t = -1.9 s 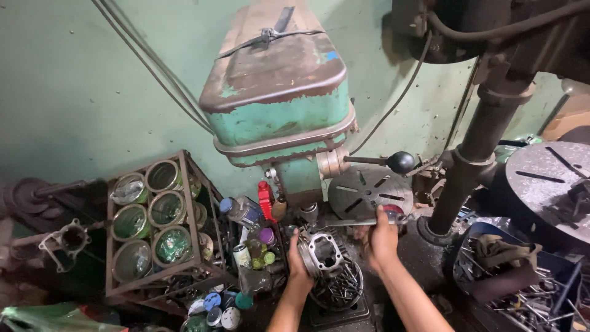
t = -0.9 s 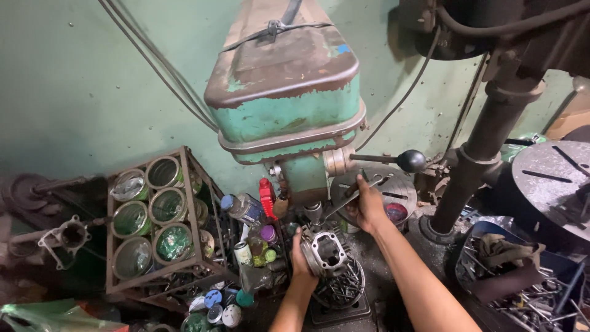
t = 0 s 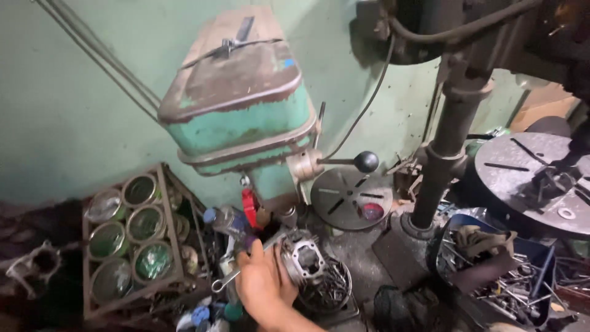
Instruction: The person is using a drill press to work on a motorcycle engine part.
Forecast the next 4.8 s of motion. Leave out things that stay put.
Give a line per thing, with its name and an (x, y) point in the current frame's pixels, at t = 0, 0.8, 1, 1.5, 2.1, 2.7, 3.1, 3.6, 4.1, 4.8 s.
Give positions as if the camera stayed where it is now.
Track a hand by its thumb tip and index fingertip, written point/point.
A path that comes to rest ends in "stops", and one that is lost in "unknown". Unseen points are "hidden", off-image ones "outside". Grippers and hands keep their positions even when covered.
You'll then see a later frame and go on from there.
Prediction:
silver motorcycle cylinder head: (302, 259) (305, 247) (307, 245) (304, 244) (302, 244) (303, 247) stops
steel combination wrench: (247, 263) (258, 264) (260, 264) (291, 291) (371, 258) (368, 268) (368, 265) (368, 267) (369, 271) (300, 278)
left hand: (288, 211)/(327, 212) (276, 205)/(301, 206) (280, 201)/(309, 201) (277, 222)/(299, 219) (277, 227)/(295, 222) (278, 228)/(297, 224) (279, 228)/(299, 225) (278, 228)/(295, 222) (278, 228)/(294, 223) (280, 228)/(302, 228)
right hand: (245, 272)/(245, 261) (239, 272)/(251, 267) (241, 273)/(255, 269) (259, 308)/(273, 302) (373, 248)/(358, 241) (379, 254)/(354, 255) (380, 250)/(356, 253) (380, 251)/(357, 253) (377, 254)/(356, 256) (288, 287)/(290, 276)

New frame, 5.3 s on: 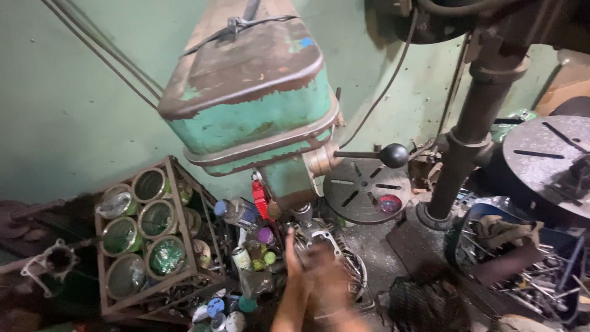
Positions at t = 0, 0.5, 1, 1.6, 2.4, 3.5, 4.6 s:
silver motorcycle cylinder head: (316, 242) (322, 252) (324, 252) (323, 255) (317, 252) stops
steel combination wrench: (315, 261) (334, 201) (325, 191) (363, 222) (370, 164) hidden hidden
left hand: (293, 231)/(311, 227) (293, 229)/(311, 227) (297, 229)/(317, 224) (296, 229)/(313, 227) (293, 227)/(311, 224) (237, 139)/(229, 129) (299, 209)/(311, 221)
right hand: (317, 262)/(313, 250) (361, 197)/(351, 206) (334, 162)/(323, 165) (380, 208)/(366, 219) (374, 147)/(365, 153) (327, 245)/(321, 237) (326, 246)/(327, 236)

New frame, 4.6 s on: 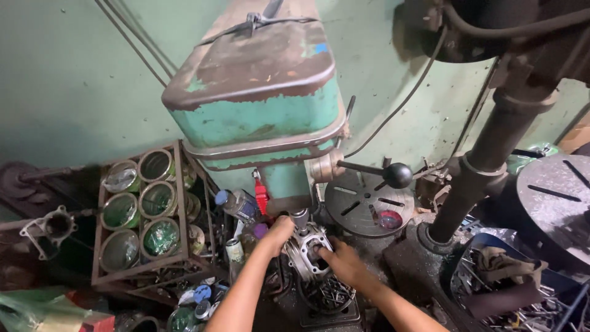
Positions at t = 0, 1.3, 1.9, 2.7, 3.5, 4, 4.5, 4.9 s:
left hand: (298, 209)/(308, 223) (311, 215)/(310, 218) (310, 213)/(308, 213) stops

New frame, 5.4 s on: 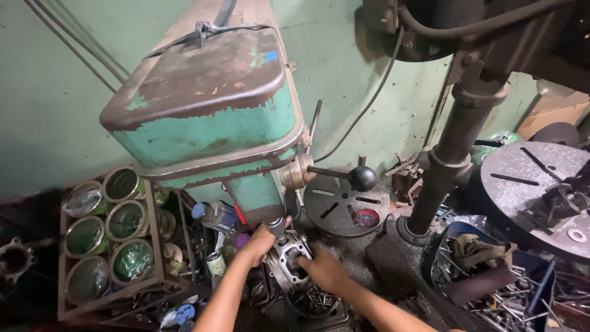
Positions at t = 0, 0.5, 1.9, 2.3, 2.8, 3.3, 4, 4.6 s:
left hand: (289, 219)/(281, 214) (289, 221)/(286, 218) (289, 222)/(285, 223) (287, 219)/(285, 219) (287, 217)/(282, 216) (287, 221)/(287, 223) (290, 224)/(289, 226) (291, 224)/(290, 227)

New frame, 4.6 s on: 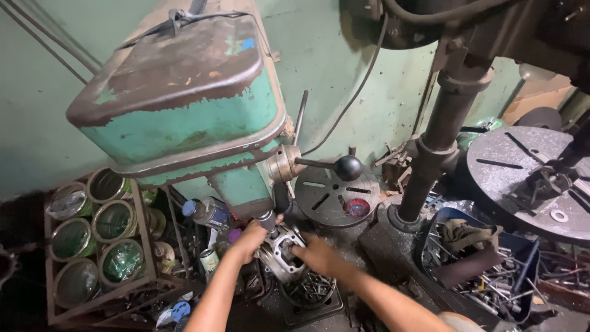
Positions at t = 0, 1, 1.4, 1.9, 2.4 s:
left hand: (282, 217)/(281, 220) (282, 216)/(280, 217) (282, 216)/(278, 219) (279, 217)/(278, 218) (279, 216)/(271, 212)

